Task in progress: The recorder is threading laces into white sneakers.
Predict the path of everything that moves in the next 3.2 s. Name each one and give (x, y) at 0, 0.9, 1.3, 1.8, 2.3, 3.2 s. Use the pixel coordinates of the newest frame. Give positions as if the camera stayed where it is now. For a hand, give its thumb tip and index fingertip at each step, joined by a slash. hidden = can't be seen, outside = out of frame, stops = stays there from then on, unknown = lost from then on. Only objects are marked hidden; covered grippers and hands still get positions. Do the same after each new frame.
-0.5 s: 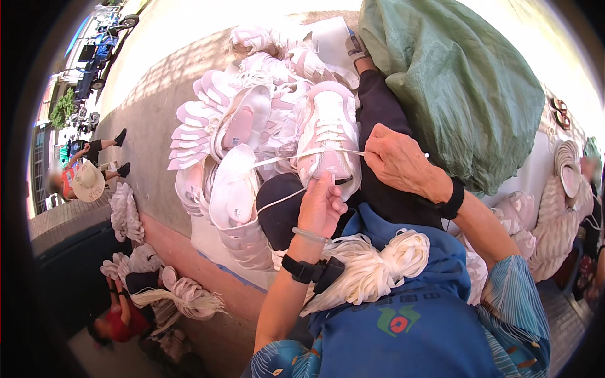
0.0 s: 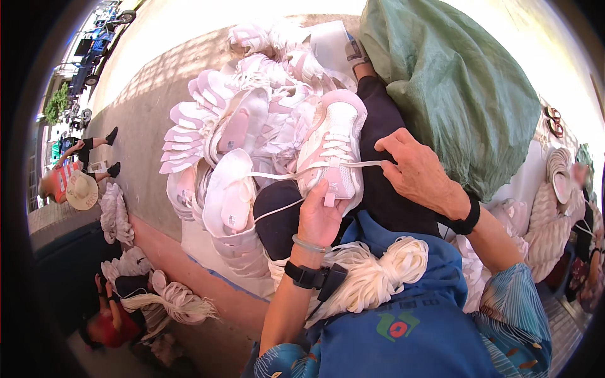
white shoelace: (334, 164) (339, 174) (339, 179) (335, 179) (336, 179) (339, 173)
right hand: (383, 164)/(383, 157) (356, 178)/(361, 180) (358, 180)/(365, 183) (361, 200)/(368, 199) (356, 192)/(368, 194) (368, 183)/(367, 177)

